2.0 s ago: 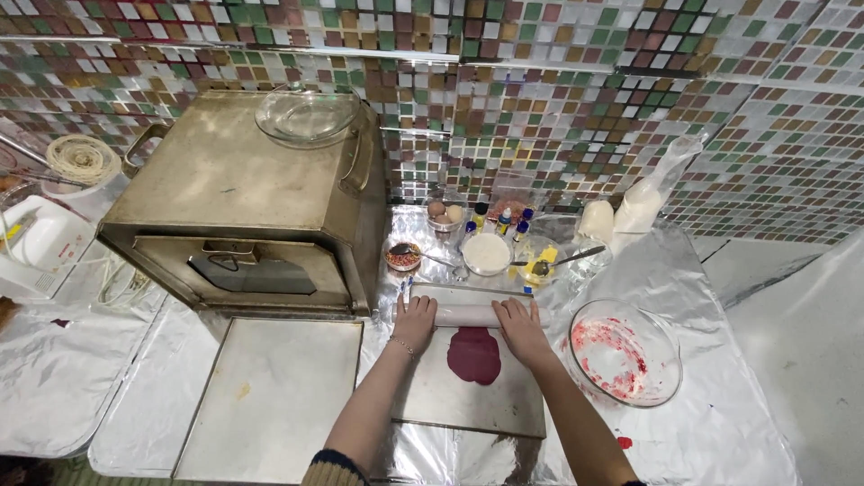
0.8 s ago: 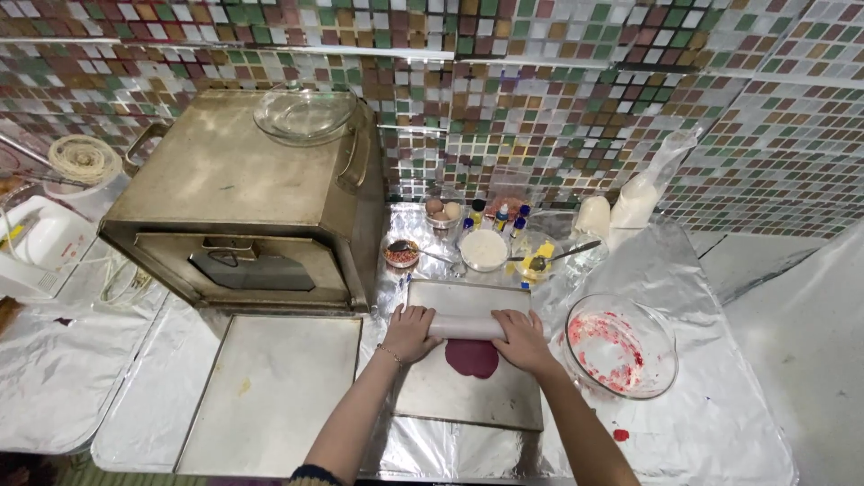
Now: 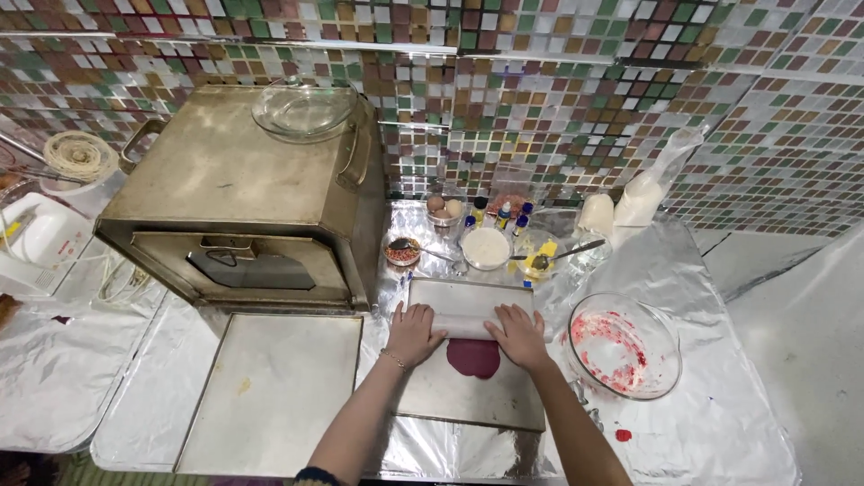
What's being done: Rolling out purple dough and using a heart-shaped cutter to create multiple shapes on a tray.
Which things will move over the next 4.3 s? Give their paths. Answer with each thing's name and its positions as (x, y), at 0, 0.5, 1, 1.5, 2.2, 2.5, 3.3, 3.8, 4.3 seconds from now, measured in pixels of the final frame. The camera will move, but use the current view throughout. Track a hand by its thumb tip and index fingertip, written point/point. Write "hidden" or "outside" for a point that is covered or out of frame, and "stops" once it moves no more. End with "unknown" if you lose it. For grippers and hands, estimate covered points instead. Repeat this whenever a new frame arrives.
left hand: (447, 330)/(432, 312) (446, 309)/(432, 304) (442, 308)/(428, 289) (443, 324)/(428, 306) (450, 346)/(431, 319) (462, 353)/(429, 316) (464, 360)/(431, 315) (465, 386)/(433, 331) (463, 365)/(432, 319)
right hand: (485, 319)/(495, 307) (490, 310)/(502, 300) (492, 310)/(506, 294) (493, 324)/(505, 304) (494, 341)/(506, 316) (493, 336)/(505, 312) (488, 336)/(503, 311) (483, 364)/(507, 331) (482, 346)/(504, 316)

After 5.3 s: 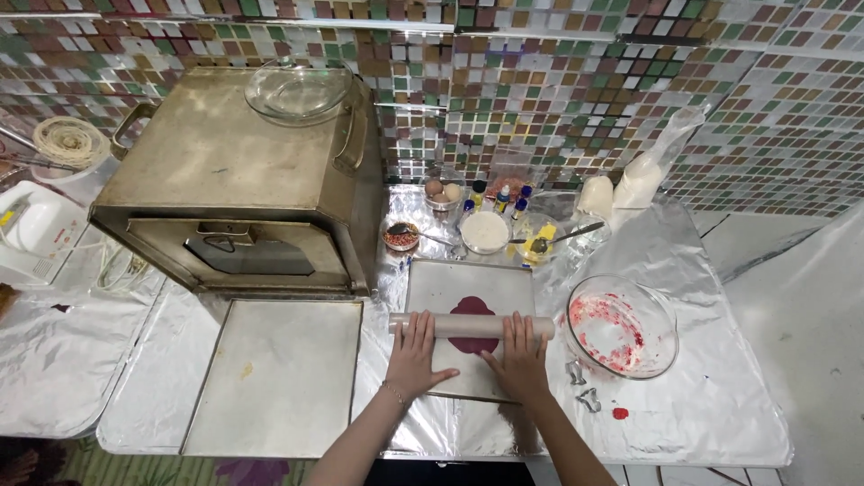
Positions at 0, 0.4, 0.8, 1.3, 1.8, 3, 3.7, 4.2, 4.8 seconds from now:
left hand: (462, 373)/(432, 316) (461, 334)/(431, 294) (463, 358)/(432, 308) (461, 365)/(432, 309) (461, 339)/(431, 295) (464, 336)/(432, 301) (465, 348)/(432, 304) (464, 381)/(432, 324) (467, 347)/(434, 301)
right hand: (481, 354)/(506, 316) (477, 316)/(500, 292) (477, 339)/(502, 306) (480, 347)/(503, 311) (477, 321)/(500, 295) (482, 307)/(494, 288) (478, 332)/(499, 303) (481, 366)/(503, 327) (479, 329)/(501, 301)

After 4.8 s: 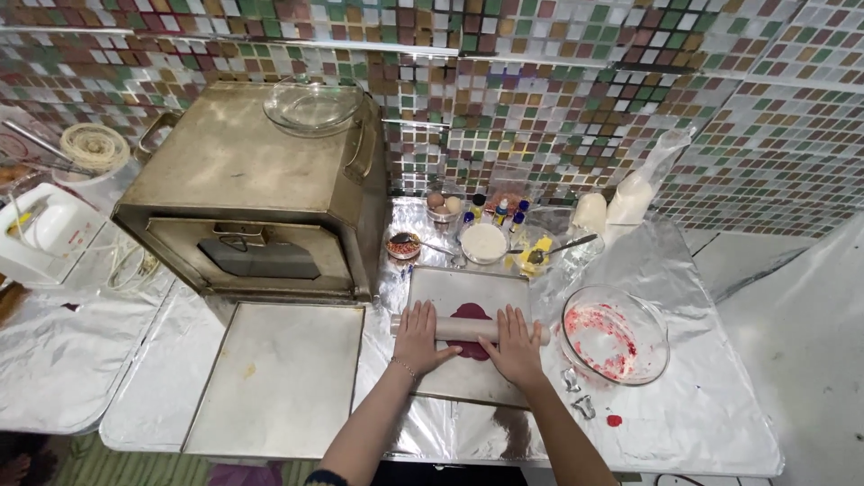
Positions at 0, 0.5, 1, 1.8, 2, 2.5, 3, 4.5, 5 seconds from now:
pale rolling pin: (470, 329) (469, 345) (470, 346) (469, 337) (469, 344) (471, 352) (470, 336) (470, 336) (469, 324)
left hand: (465, 354)/(434, 309) (464, 388)/(433, 332) (461, 397)/(433, 339) (466, 374)/(434, 323) (463, 388)/(434, 330) (462, 411)/(435, 352) (462, 372)/(435, 318) (461, 369)/(435, 319) (463, 338)/(436, 304)
right hand: (477, 337)/(498, 311) (479, 372)/(501, 335) (479, 382)/(502, 345) (475, 354)/(499, 324) (477, 369)/(501, 333) (480, 389)/(503, 350) (479, 355)/(500, 322) (480, 355)/(500, 322) (478, 325)/(497, 308)

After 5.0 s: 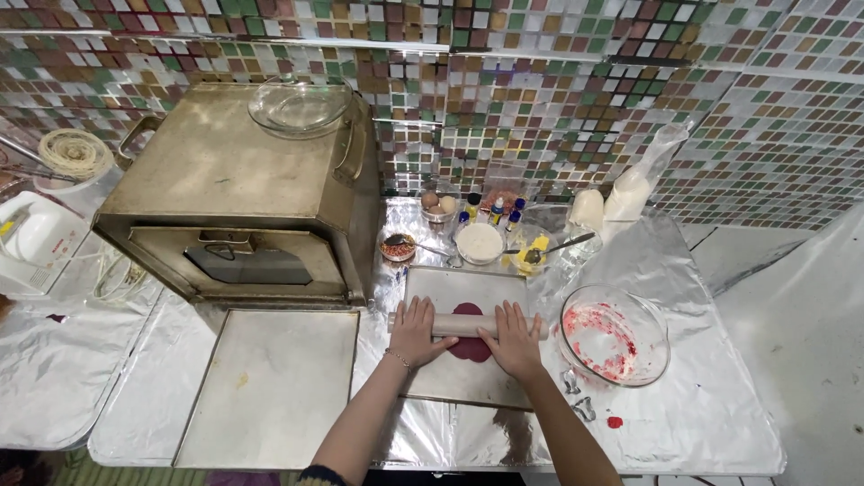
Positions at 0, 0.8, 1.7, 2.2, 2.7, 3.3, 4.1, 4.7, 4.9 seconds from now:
pale rolling pin: (467, 325) (466, 320) (470, 349) (468, 330) (465, 320) (467, 309) (467, 339) (466, 348) (466, 352)
left hand: (461, 340)/(433, 306) (462, 323)/(431, 297) (460, 411)/(432, 350) (461, 361)/(433, 315) (433, 334)/(434, 306) (432, 320)/(428, 302) (437, 330)/(427, 321) (437, 346)/(424, 326) (438, 359)/(426, 331)
right hand: (477, 327)/(495, 308) (479, 309)/(496, 295) (481, 388)/(505, 349) (479, 344)/(499, 316) (485, 335)/(491, 306) (496, 320)/(493, 296) (487, 327)/(494, 315) (494, 339)/(504, 320) (495, 352)/(507, 327)

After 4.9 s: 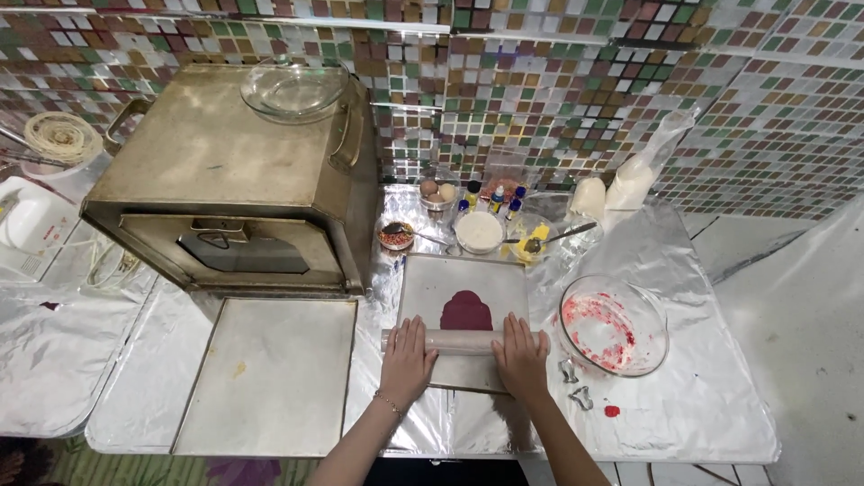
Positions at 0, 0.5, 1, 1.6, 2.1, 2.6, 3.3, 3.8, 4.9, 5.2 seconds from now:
pale rolling pin: (464, 342) (465, 346) (463, 324) (464, 335) (465, 347) (464, 345) (466, 323) (465, 328) (464, 361) (460, 356)
left hand: (436, 348)/(424, 321) (452, 373)/(423, 326) (445, 310)/(423, 292) (457, 353)/(424, 314) (455, 389)/(424, 331) (453, 382)/(425, 326) (454, 314)/(429, 290) (457, 338)/(426, 296) (449, 417)/(424, 366) (445, 426)/(425, 384)
right hand: (494, 342)/(505, 317) (490, 354)/(506, 325) (486, 305)/(500, 289) (490, 331)/(502, 307) (487, 365)/(505, 333) (487, 359)/(505, 326) (485, 306)/(500, 289) (484, 318)/(498, 294) (495, 386)/(503, 358) (501, 378)/(495, 347)

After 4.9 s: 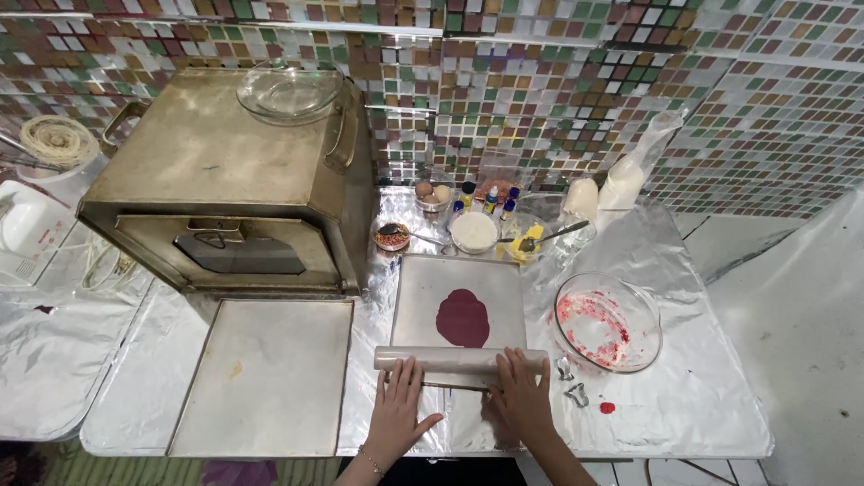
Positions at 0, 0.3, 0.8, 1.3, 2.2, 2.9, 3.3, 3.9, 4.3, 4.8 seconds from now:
pale rolling pin: (460, 359) (457, 355) (481, 320) (543, 345) stops
metal heart-shaped cookie cutter: (576, 394) (576, 394) (576, 394) (576, 394) (576, 394) (575, 395) (486, 328) (473, 339) stops
left hand: (445, 415)/(420, 365) (442, 425)/(422, 383) (442, 420)/(428, 380) (449, 429)/(429, 388) (443, 425)/(428, 389) (442, 426)/(428, 391) (443, 427)/(428, 393) (441, 427)/(428, 394) (441, 427)/(428, 394) (444, 366)/(445, 360)
right hand: (491, 384)/(498, 357) (497, 377)/(491, 346) (521, 352)/(524, 325) (539, 377)/(551, 378) (583, 394)/(599, 388) (572, 403)/(582, 395) (483, 336)/(483, 322) (479, 350)/(466, 339) (476, 350)/(462, 342) (476, 355)/(471, 337)

